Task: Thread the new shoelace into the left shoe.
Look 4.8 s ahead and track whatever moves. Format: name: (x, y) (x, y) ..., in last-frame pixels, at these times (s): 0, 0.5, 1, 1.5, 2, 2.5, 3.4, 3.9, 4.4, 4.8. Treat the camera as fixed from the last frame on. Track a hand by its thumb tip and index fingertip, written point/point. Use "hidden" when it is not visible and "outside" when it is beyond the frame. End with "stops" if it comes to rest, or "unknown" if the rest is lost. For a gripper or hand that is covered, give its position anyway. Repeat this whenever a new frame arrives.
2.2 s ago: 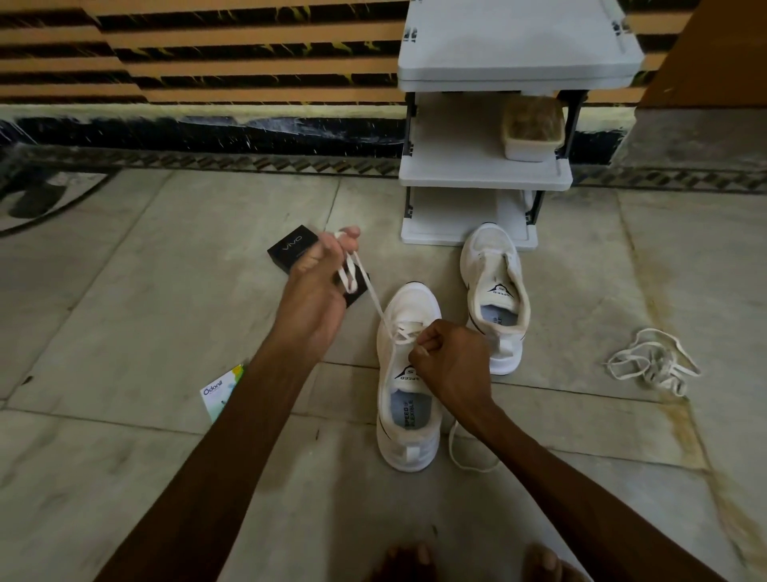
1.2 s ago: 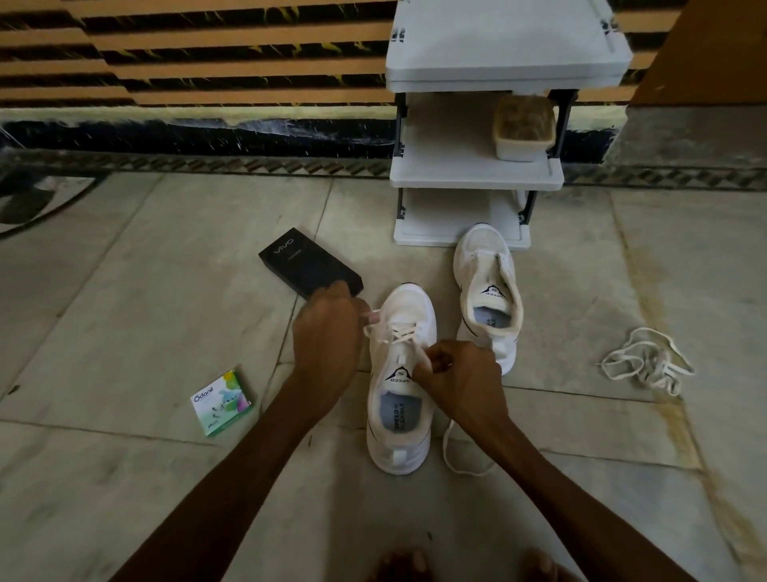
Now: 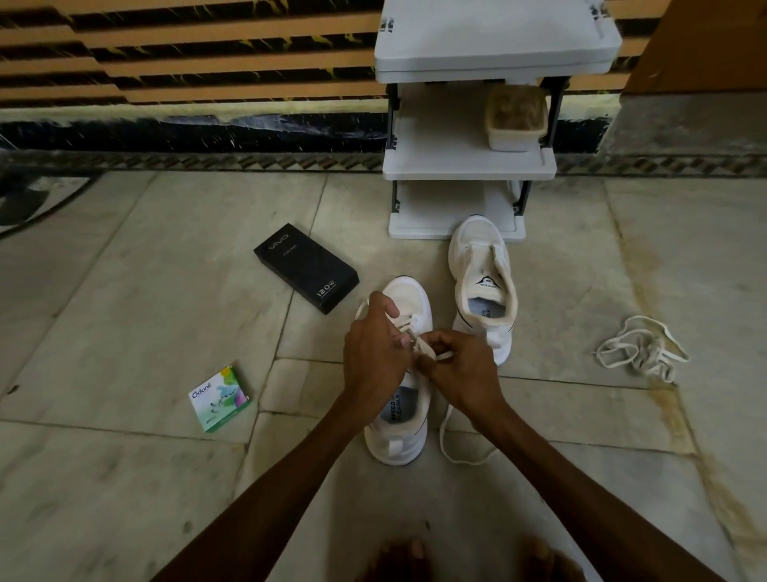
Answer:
white shoelace: (407, 332) (411, 331) (411, 333) (428, 324) (430, 350) (428, 313) (434, 369) (433, 377) (442, 315) (435, 318)
left hand: (417, 337)/(397, 310) (407, 327)/(397, 309) (410, 337)/(393, 311) (413, 342)/(413, 326) (429, 370)/(419, 326) (427, 372)/(410, 329) (405, 332)/(411, 321) (403, 325)/(411, 317) (429, 295)/(429, 299) (411, 255)/(419, 261)
right hand: (412, 350)/(412, 342) (425, 350)/(410, 345) (426, 348)/(419, 346) (498, 196)/(494, 193) (430, 340)/(424, 351) (445, 255)/(449, 266) (438, 337)/(429, 329) (429, 345)/(430, 329) (455, 303)/(452, 323) (456, 391)/(454, 391)

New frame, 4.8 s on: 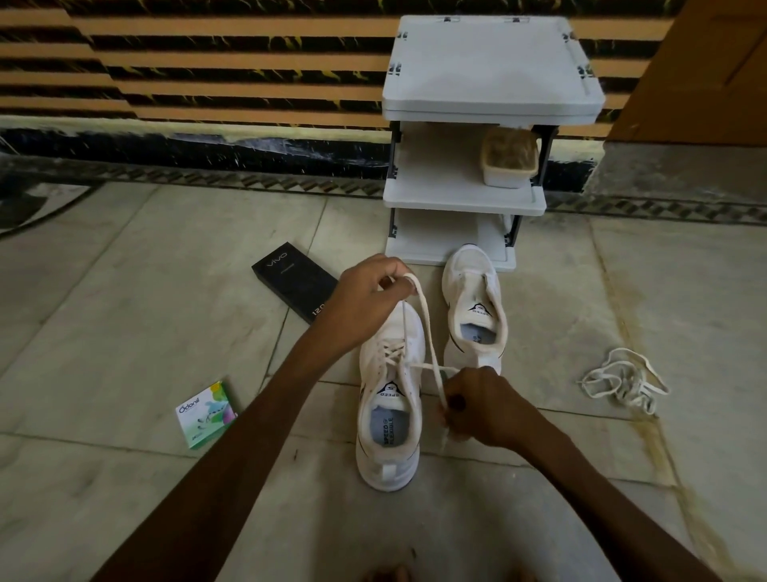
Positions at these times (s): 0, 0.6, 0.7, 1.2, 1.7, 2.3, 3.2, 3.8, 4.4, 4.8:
white shoelace: (429, 342) (414, 346) (412, 344) (398, 351) (385, 350) (363, 352) (355, 327) (384, 354) (401, 358) (403, 360)
left hand: (409, 279)/(417, 286) (387, 343)/(395, 344) (389, 344)/(393, 338) (378, 367)/(376, 366) (369, 371)/(373, 364) (331, 321)/(334, 341) (329, 273)/(320, 267) (369, 347)/(373, 349) (399, 364)/(396, 363) (404, 362)/(394, 360)
right hand: (446, 415)/(445, 415) (408, 351)/(412, 340) (404, 354)/(406, 342) (393, 354)/(397, 360) (387, 362)/(392, 346) (382, 368)/(389, 349) (383, 373)/(400, 367) (406, 375)/(412, 382) (413, 378)/(410, 376) (413, 378)/(401, 369)

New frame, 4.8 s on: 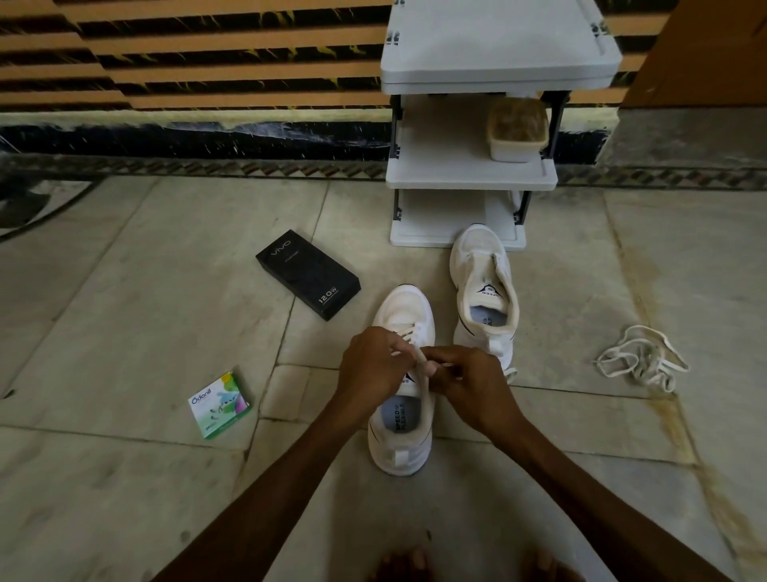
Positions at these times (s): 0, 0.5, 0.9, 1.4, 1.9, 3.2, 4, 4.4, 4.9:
white shoelace: (412, 346) (409, 340) (439, 355) (414, 340) (435, 343) (436, 342) (430, 347) (426, 342) (407, 346)
left hand: (413, 347)/(403, 346) (423, 364)/(409, 358) (418, 366)/(414, 355) (411, 362)/(408, 303) (409, 368)/(404, 335) (427, 310)/(430, 312) (410, 301)/(418, 290) (399, 337)/(418, 341) (403, 332)/(397, 306)
right hand: (422, 363)/(410, 355) (431, 357)/(422, 359) (455, 279)/(446, 282) (424, 338)/(426, 361) (436, 294)/(436, 317) (452, 320)/(448, 323) (452, 325)/(442, 332) (451, 324)/(453, 341) (410, 342)/(411, 346)

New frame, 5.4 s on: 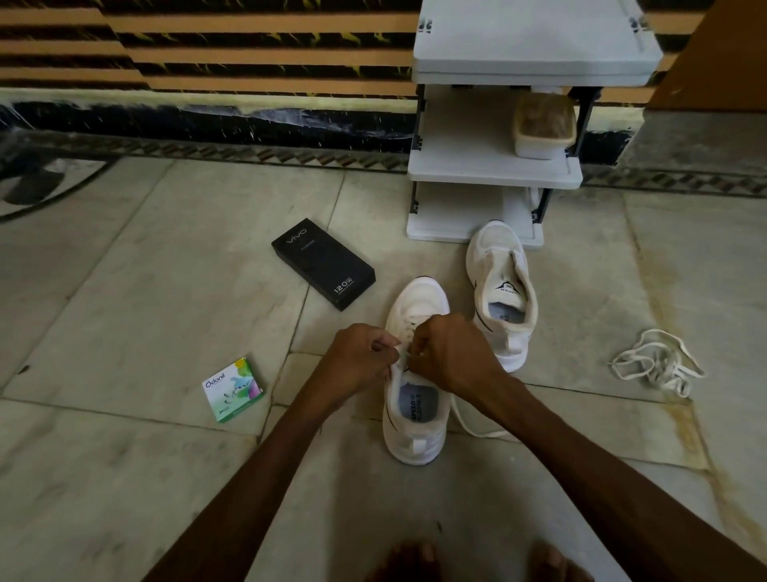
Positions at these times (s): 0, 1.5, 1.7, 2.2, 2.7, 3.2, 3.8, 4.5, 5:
white shoelace: (410, 336) (390, 332) (377, 312) (414, 337) (396, 316) (434, 352) (439, 352) (462, 339) (433, 347)
left hand: (394, 346)/(399, 345) (342, 303)/(342, 294) (303, 239)/(311, 240) (391, 349)/(391, 346) (363, 243)/(371, 244) (424, 355)/(427, 359) (441, 356)/(427, 354) (443, 352)/(434, 358) (416, 357)/(422, 301)
right hand: (401, 354)/(411, 348) (419, 351)/(432, 331) (418, 352)/(435, 332) (419, 353)/(435, 335) (418, 351)/(440, 352) (445, 371)/(448, 368) (436, 374)/(438, 358) (521, 264)/(515, 266) (443, 352)/(451, 352)

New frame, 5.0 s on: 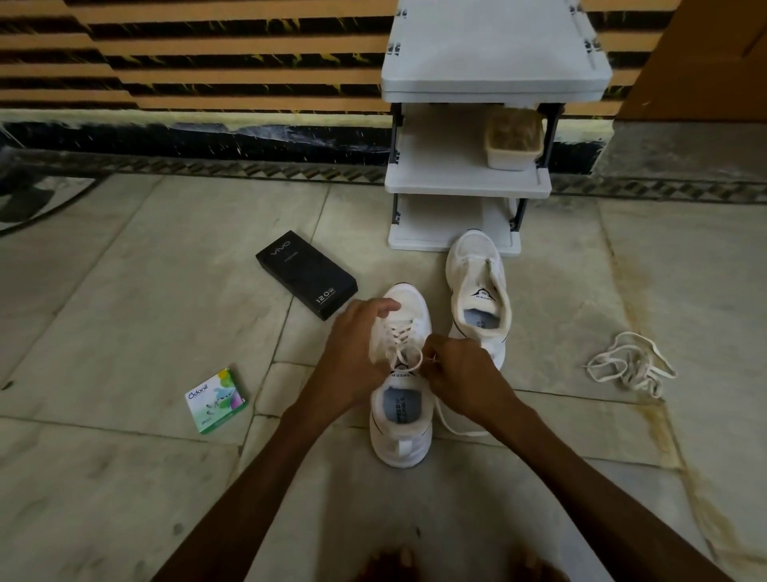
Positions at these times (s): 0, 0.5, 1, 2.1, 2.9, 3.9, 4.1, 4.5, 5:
white shoelace: (409, 353) (416, 351) (424, 376) (414, 360) (409, 351) (438, 354) (443, 347) (420, 345) (407, 350)
left hand: (392, 363)/(396, 309) (395, 379)/(395, 338) (390, 374)/(392, 344) (398, 361)/(392, 338) (398, 361)/(390, 340) (408, 302)/(416, 319) (407, 300)/(416, 302) (402, 344)/(407, 347) (389, 362)/(386, 355)
right hand: (418, 358)/(427, 357) (425, 293)/(438, 295) (449, 436)/(466, 432) (431, 358)/(433, 360) (435, 363)/(431, 345) (468, 415)/(462, 414) (439, 361)/(432, 371) (430, 341)/(428, 336) (417, 365)/(416, 369)

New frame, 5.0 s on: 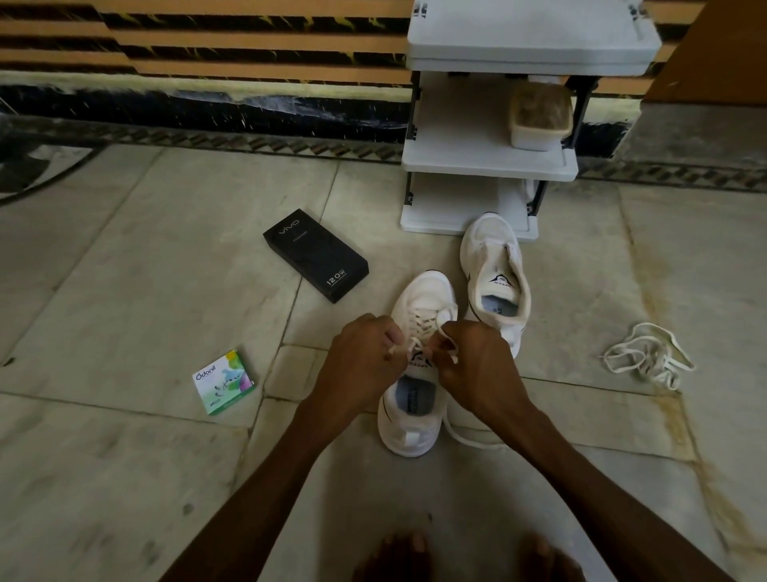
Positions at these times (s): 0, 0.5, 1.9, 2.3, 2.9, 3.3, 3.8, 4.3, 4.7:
white shoelace: (424, 336) (416, 328) (412, 337) (405, 329) (422, 334) (427, 339) stops
left hand: (406, 348)/(403, 342) (396, 343)/(397, 338) (372, 289)/(377, 291) (381, 308)/(391, 320) (401, 329)/(410, 333) (431, 356)/(431, 367) (438, 364)/(424, 355) (434, 375)/(427, 364) (436, 372)/(401, 344)
right hand: (434, 352)/(433, 356) (410, 366)/(423, 349) (418, 358)/(436, 346) (416, 359)/(448, 346) (437, 371)/(444, 362) (443, 367)/(445, 363) (442, 365)/(443, 361) (440, 372)/(443, 358) (443, 378)/(442, 358)

